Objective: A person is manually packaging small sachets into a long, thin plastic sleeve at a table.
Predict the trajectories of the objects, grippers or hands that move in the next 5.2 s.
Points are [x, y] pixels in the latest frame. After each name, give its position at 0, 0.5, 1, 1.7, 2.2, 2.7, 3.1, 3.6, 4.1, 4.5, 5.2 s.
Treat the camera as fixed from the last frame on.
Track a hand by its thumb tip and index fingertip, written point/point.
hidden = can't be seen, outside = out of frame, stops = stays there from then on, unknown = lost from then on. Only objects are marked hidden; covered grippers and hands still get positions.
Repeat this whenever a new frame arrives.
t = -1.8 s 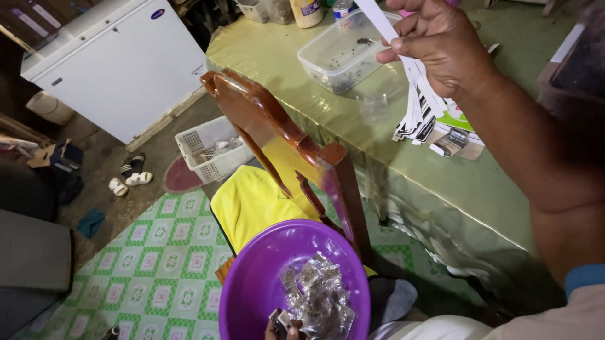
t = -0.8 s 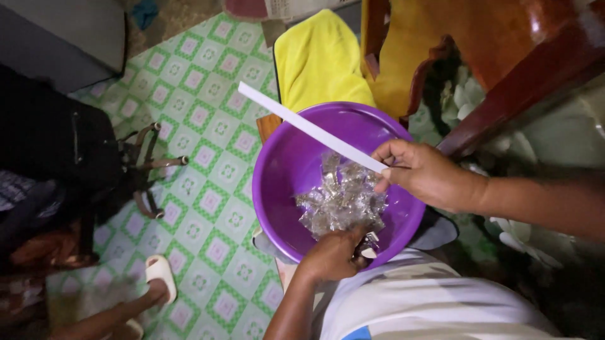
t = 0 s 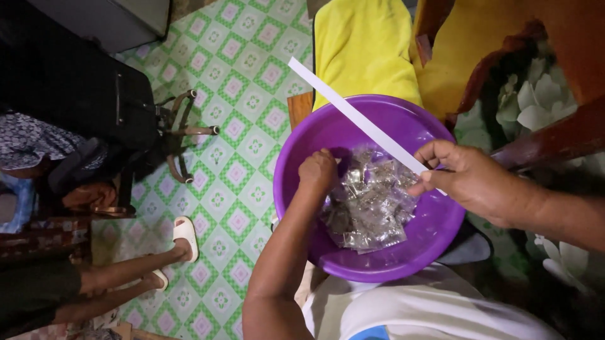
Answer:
long white strip: [364, 124] [364, 123] [370, 119] [373, 120] [372, 122] [371, 121] [361, 109] [369, 79] [340, 125] [328, 135] [345, 114]
small metal stapler: [354, 187] [342, 151] [334, 164] stops
small clear filled sachet: hidden hidden hidden hidden hidden hidden [352, 174] [382, 175] [395, 180] [389, 183] [391, 178]
left hand: [335, 174]/[324, 156] [333, 161]/[334, 154] [320, 181]/[322, 183] [322, 184]/[330, 183] [324, 184]/[326, 181] [338, 188]/[341, 184] [347, 174]/[345, 172] [369, 182]/[366, 180] [387, 187]/[376, 170] [374, 185]/[384, 177] [381, 190]/[383, 189]
right hand: [421, 175]/[414, 168] [419, 173]/[413, 167] [420, 173]/[414, 165] [421, 171]/[414, 163] [420, 172]/[413, 165] [421, 170]/[414, 164] [422, 163]/[417, 159] [410, 169]/[412, 151] [400, 181]/[402, 170] [398, 191]/[401, 187] [400, 178]/[400, 174]

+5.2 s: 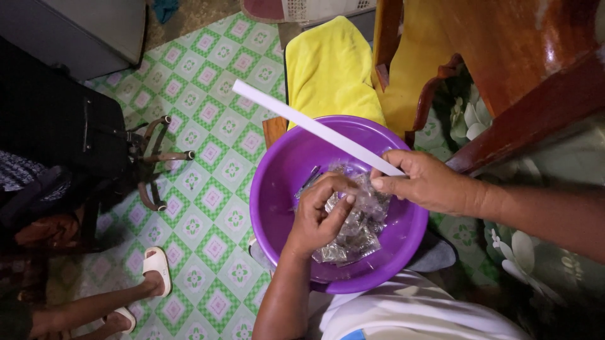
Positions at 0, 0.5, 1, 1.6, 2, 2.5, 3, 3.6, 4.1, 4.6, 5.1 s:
long white strip: [320, 129] [307, 141] [417, 57] [383, 54] [336, 64] [310, 103] [320, 79] [348, 79] [358, 80] [315, 83] [302, 89]
small clear filled sachet: [364, 186] [359, 195] [363, 176] [361, 181] [367, 183] [365, 187] [373, 191] [390, 196] [389, 195] [379, 192] [379, 193]
left hand: [355, 196]/[357, 196] [367, 203]/[358, 184] [372, 206]/[308, 157] [364, 200]/[330, 155] [362, 190]/[361, 186] [364, 189]/[360, 188] [365, 193]/[364, 191] [385, 194]/[380, 185] [383, 192]/[379, 192] [371, 186]/[367, 184] [372, 185]/[368, 184]
right hand: [372, 186]/[372, 182] [375, 189]/[373, 182] [384, 167]/[385, 163] [380, 175]/[380, 169] [376, 181]/[373, 173] [376, 182]/[374, 177] [382, 159]/[379, 161] [378, 170]/[377, 166] [378, 172]/[374, 162] [374, 188]/[369, 176] [375, 188]/[373, 182]

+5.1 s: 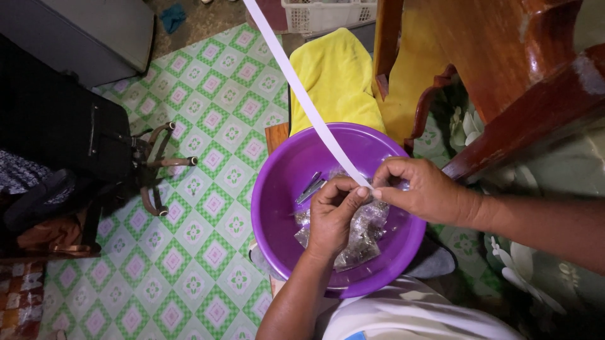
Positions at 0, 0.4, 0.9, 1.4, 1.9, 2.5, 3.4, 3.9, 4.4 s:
long white strip: [302, 96] [290, 125] [290, 123] [305, 114] [302, 113] [310, 110] [312, 107] [309, 110] [288, 125]
small metal stapler: [310, 188] [310, 188] [310, 188] [317, 185] [314, 183] [315, 180] [314, 186] [331, 193] [345, 198]
left hand: [369, 189]/[365, 187] [372, 192]/[365, 195] [368, 199]/[362, 195] [314, 196]/[304, 187] [309, 192]/[303, 185] [312, 188]/[318, 169] [335, 200]/[313, 171] [347, 205]/[335, 180] [357, 213]/[347, 187]

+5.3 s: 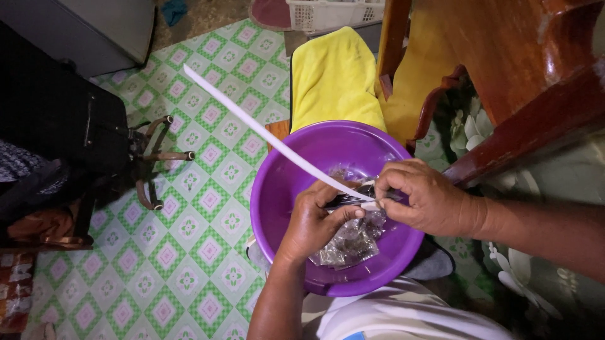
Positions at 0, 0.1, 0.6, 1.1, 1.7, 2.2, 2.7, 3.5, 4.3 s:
long white strip: [274, 142] [271, 152] [285, 151] [283, 149] [280, 148] [278, 154] [312, 161] [319, 148] [326, 137]
small metal stapler: [353, 200] [353, 201] [353, 206] [350, 203] [360, 202] [356, 196] [344, 196] [330, 182] [318, 183]
small clear filled sachet: [381, 203] [381, 203] [382, 209] [383, 204] [391, 201] [383, 189] [388, 183] [391, 184] [392, 181]
left hand: [371, 213]/[361, 190] [370, 214]/[362, 194] [368, 218]/[362, 202] [367, 213]/[358, 200] [372, 213]/[366, 198] [365, 203]/[357, 190] [353, 207]/[340, 189] [337, 191]/[326, 174] [306, 184]/[307, 187]
right hand: [377, 199]/[379, 200] [378, 200]/[380, 201] [380, 209]/[383, 209] [374, 220]/[373, 187] [369, 216]/[370, 195] [379, 203]/[366, 172] [378, 196]/[371, 171] [384, 179]/[382, 172] [386, 173]/[385, 172]

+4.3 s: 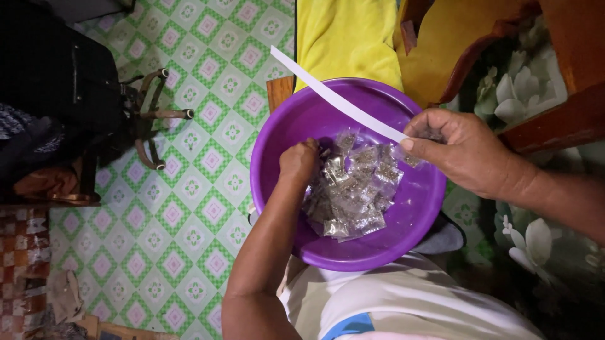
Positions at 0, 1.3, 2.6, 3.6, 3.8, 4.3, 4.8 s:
long white strip: [336, 100] [354, 82] [313, 134] [355, 116] [337, 123] [332, 99] [334, 95]
small metal stapler: [323, 149] hidden hidden hidden hidden [309, 157] [309, 157]
small clear filled sachet: [410, 154] [423, 131] [404, 163] [406, 151] [402, 156] hidden hidden
small clear filled sachet: hidden hidden [367, 165] [369, 163] [369, 169] [358, 153] [358, 150]
left hand: [310, 150]/[311, 153] [337, 155]/[340, 153] [357, 158]/[358, 146] [355, 164]/[349, 170] [362, 168]/[359, 171] [339, 175]/[297, 122] [380, 190]/[328, 145]
right hand: [403, 145]/[403, 143] [420, 123]/[418, 122] [379, 171]/[377, 167] [375, 160]/[378, 146] [374, 171]/[373, 157] [384, 145]/[380, 143] [385, 141]/[384, 136]

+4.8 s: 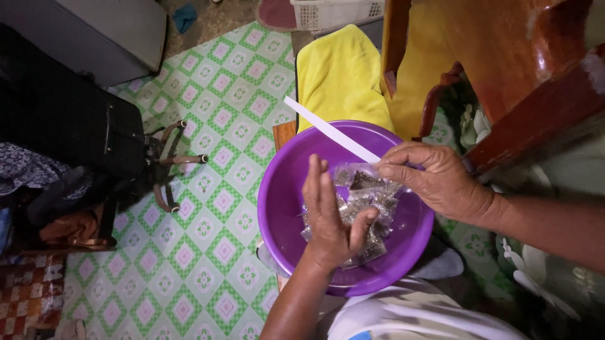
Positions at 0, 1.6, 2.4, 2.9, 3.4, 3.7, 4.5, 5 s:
long white strip: [333, 133] hidden hidden hidden [340, 161] [325, 169] [322, 147] [328, 151]
small clear filled sachet: [357, 178] hidden hidden hidden [378, 200] [374, 206] [356, 189] [376, 186]
left hand: [378, 210]/[329, 171] [371, 195]/[365, 187] [376, 204]/[372, 209] [370, 206]/[367, 209] [356, 205]/[361, 196] [364, 211]/[364, 201] [343, 194]/[339, 190] [361, 189]/[357, 193]

